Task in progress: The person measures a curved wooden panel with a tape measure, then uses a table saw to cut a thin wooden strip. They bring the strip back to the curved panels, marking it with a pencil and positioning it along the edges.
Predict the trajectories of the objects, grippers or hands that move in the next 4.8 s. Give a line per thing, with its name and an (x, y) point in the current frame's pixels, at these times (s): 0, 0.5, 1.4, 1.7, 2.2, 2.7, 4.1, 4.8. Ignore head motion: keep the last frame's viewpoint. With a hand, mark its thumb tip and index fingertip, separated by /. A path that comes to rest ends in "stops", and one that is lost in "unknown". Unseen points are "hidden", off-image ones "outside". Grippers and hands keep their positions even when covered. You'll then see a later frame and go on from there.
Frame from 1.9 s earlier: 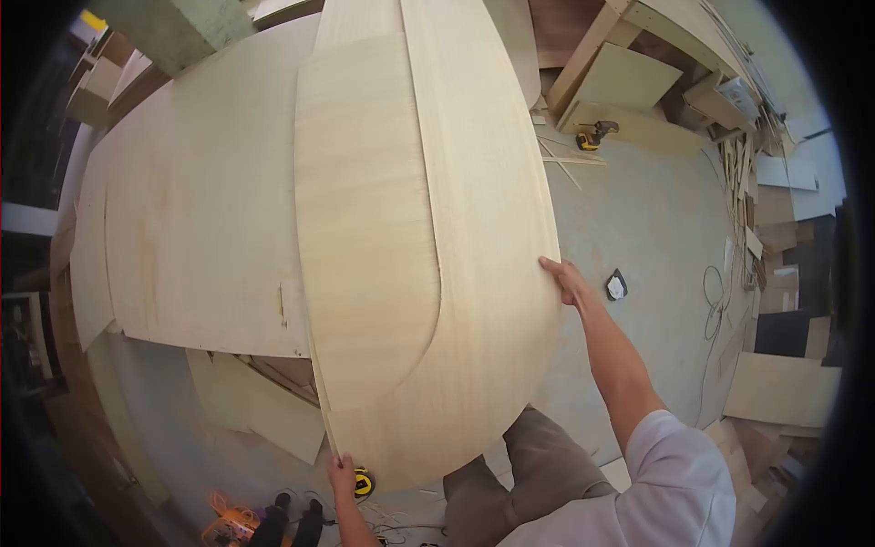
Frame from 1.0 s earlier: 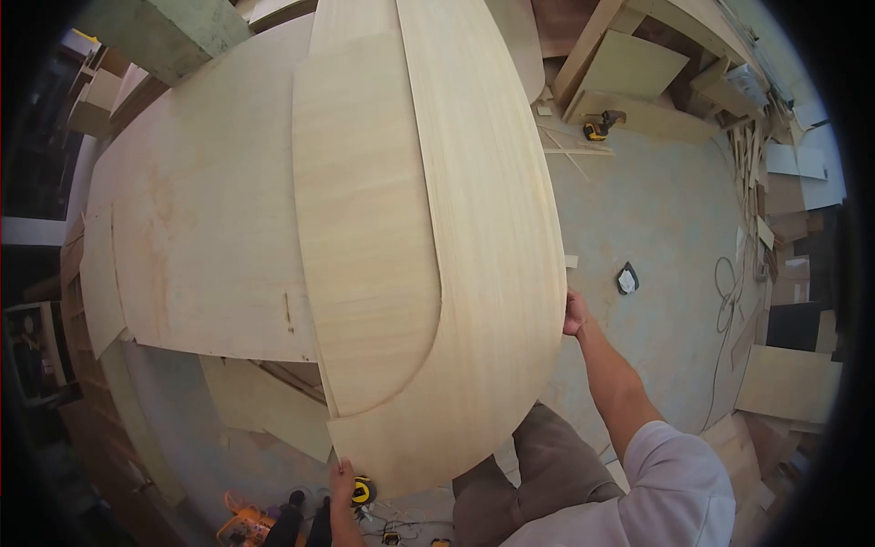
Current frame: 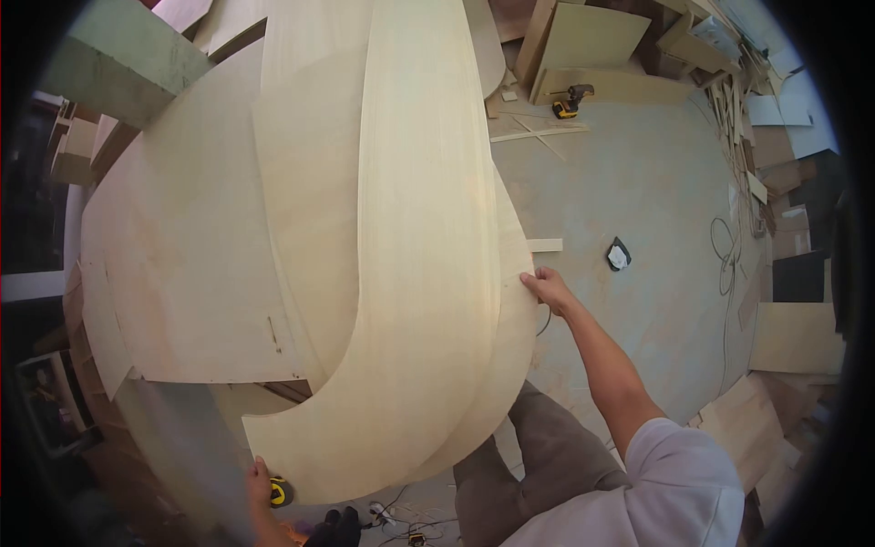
curved J-shaped plywood panel: (427, 273) (431, 283) (388, 277) (391, 290) (385, 317) (385, 317) (423, 346) (422, 338)
yellow and black tape measure: (278, 492) (335, 490) (368, 503) (391, 481) (412, 431) stops
left hand: (258, 457)/(267, 471) (314, 459)/(320, 470) (348, 482)/(328, 487) (377, 459)/(345, 459) (424, 420)/(394, 415) (441, 431)/(401, 427) (441, 432)/(398, 425) unknown
right hand: (519, 274)/(528, 282) (496, 231)/(518, 232) (443, 242)/(463, 230) (462, 203)/(447, 164) outside (453, 340)/(439, 343) (460, 354)/(474, 318) (460, 354)/(474, 318)

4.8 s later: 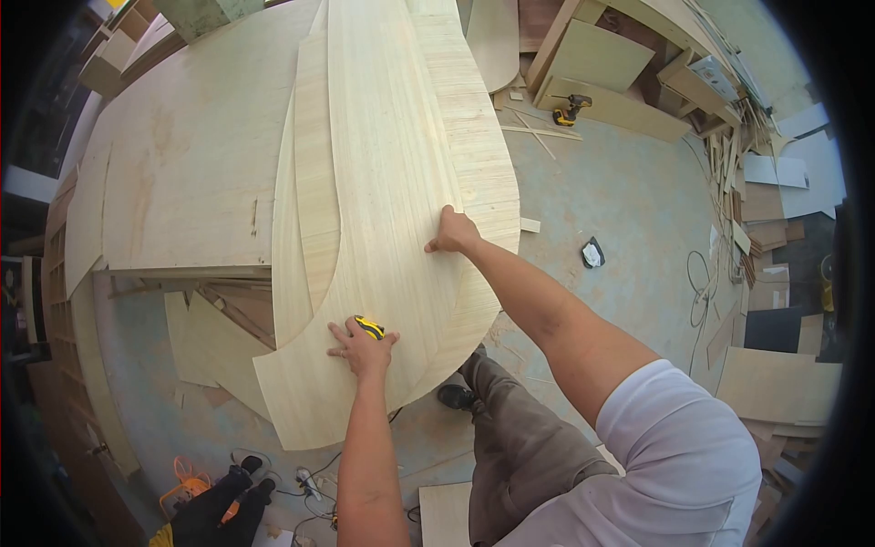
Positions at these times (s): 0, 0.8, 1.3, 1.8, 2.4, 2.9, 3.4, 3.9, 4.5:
curved J-shaped plywood panel: (395, 232) (395, 232) (396, 233) (395, 234) (396, 234) (405, 210) (402, 193) (398, 188) (400, 185)
yellow and black tape measure: (368, 328) (368, 328) (368, 328) (367, 329) (360, 331) (354, 334) (331, 353) stops

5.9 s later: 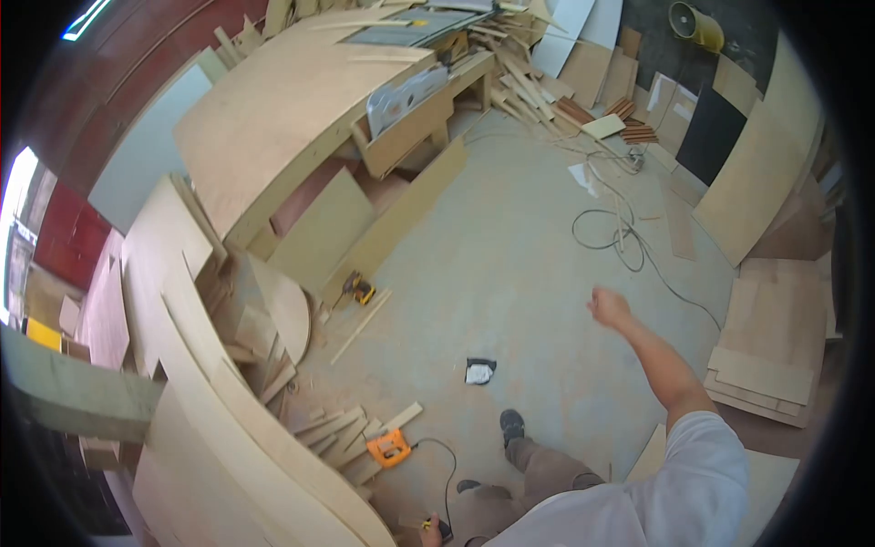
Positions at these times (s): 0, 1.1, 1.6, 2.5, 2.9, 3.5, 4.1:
yellow and black tape measure: (437, 529) (464, 112) (453, 36) (396, 50) stops
aluminium table saw fence: (458, 5) (458, 5) (458, 5) (458, 5) (460, 6) outside (433, 8)
left hand: (436, 513)/(434, 518) (472, 100)/(469, 109) (460, 32)/(448, 34) (461, 4)/(455, 6) (470, 2)/(473, 6) outside outside/(428, 3)
right hand: (586, 309)/(594, 305) (576, 191)/(581, 199) (496, 63)/(502, 68) (476, 34)/(475, 37) (495, 14)/(497, 16) (499, 2)/(500, 8) (474, 4)/(471, 8)

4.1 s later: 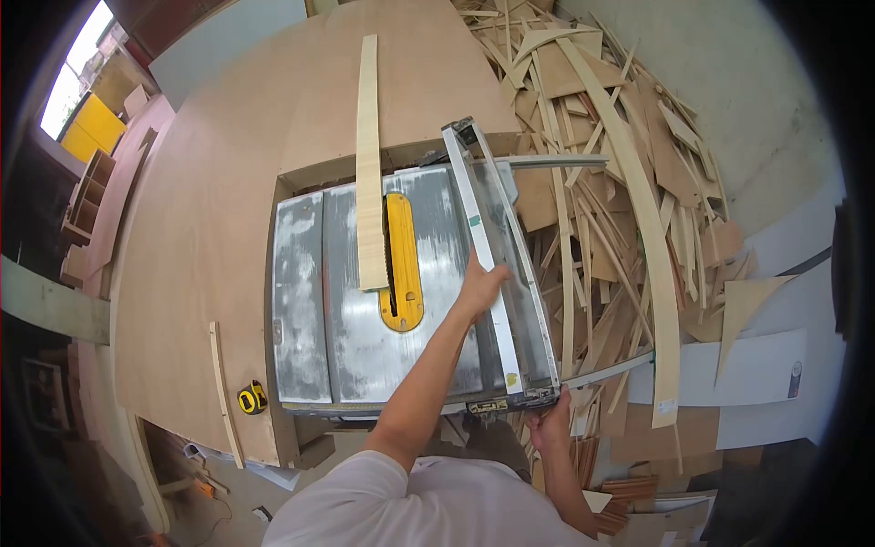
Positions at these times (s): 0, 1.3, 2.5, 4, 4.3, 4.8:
yellow and black tape measure: (252, 398) (252, 398) (252, 398) (312, 323) stops
aluminium table saw fence: (502, 263) (466, 294) (426, 298) (441, 290) (436, 289) (429, 288)
left hand: (506, 274)/(496, 246) (466, 299)/(465, 274) (308, 365)/(276, 342) (325, 306)/(326, 306) stops
right hand: (569, 386)/(546, 387) (534, 414)/(513, 414) (465, 396)/(479, 387) (463, 421)/(471, 412) stops

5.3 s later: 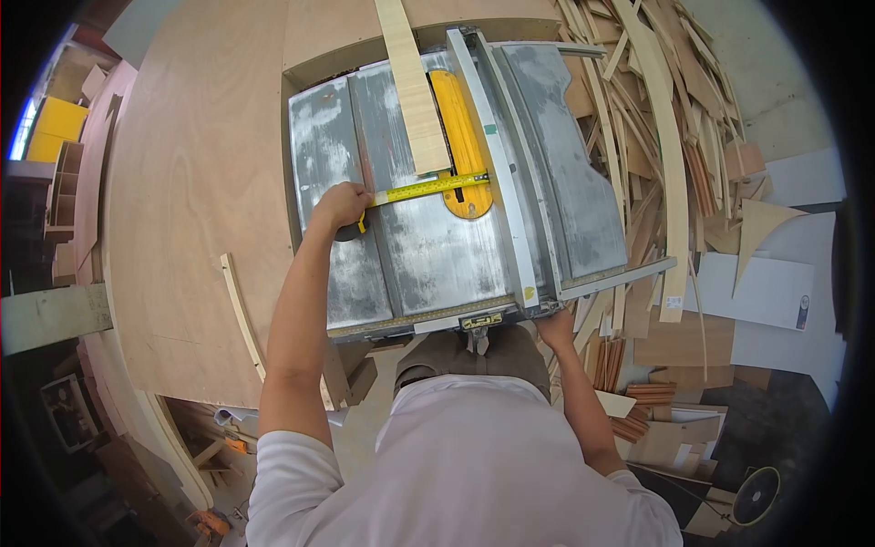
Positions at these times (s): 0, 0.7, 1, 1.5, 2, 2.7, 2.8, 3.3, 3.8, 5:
yellow and black tape measure: (350, 224) (350, 225) (312, 265) (266, 295) stops
long flat plywood strip: (409, 75) (409, 75) (409, 75) (409, 75) (412, 78) (382, 144) (365, 182) (387, 293) (461, 408) (515, 416)
left hand: (370, 198)/(365, 199) (369, 198)/(366, 201) (319, 236)/(318, 237) (386, 156)/(345, 150) (458, 142)/(405, 135) (384, 199)/(382, 205) (365, 255)/(363, 260) (423, 436)/(421, 433) (423, 369)/(412, 346) (501, 366)/(488, 345)
right hand: (532, 311)/(539, 302) (532, 312)/(542, 298) (587, 285)/(583, 290) (598, 253)/(587, 249) (493, 340)/(494, 342) (452, 327)/(445, 330) (426, 319)/(421, 321) (444, 428)/(436, 423) (516, 514)/(527, 504) (528, 546)/outside

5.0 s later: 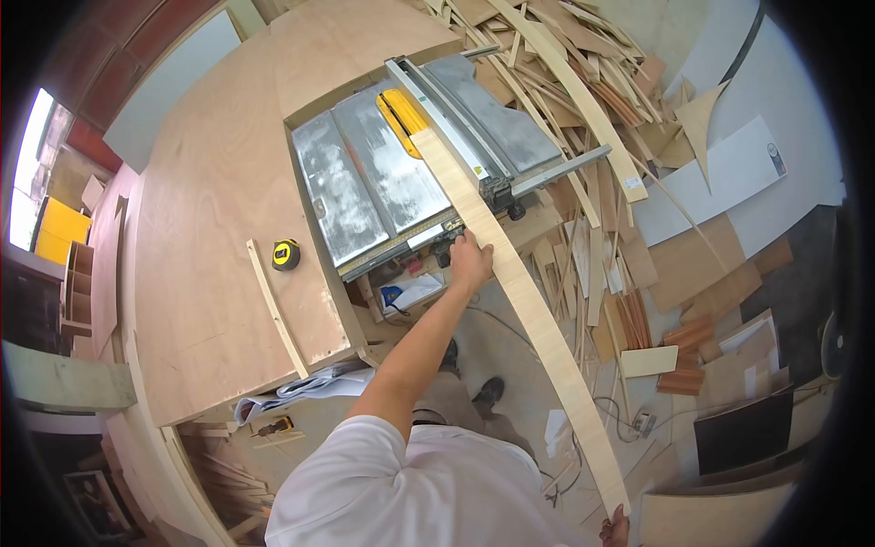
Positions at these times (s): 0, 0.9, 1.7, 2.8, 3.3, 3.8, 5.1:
long flat plywood strip: (522, 294) (500, 253) (462, 193) (425, 140) outside (362, 52) (514, 276)
left hand: (488, 248)/(471, 237) (457, 194)/(439, 189) (455, 191)/(439, 188) (437, 185)/(438, 166) unknown
right hand: (622, 504)/(604, 523) (612, 472)/(598, 490) (566, 387)/(564, 388) (500, 258)/(502, 261) (584, 205)/(558, 222) (601, 298)/(632, 266) (609, 462)/(611, 469)

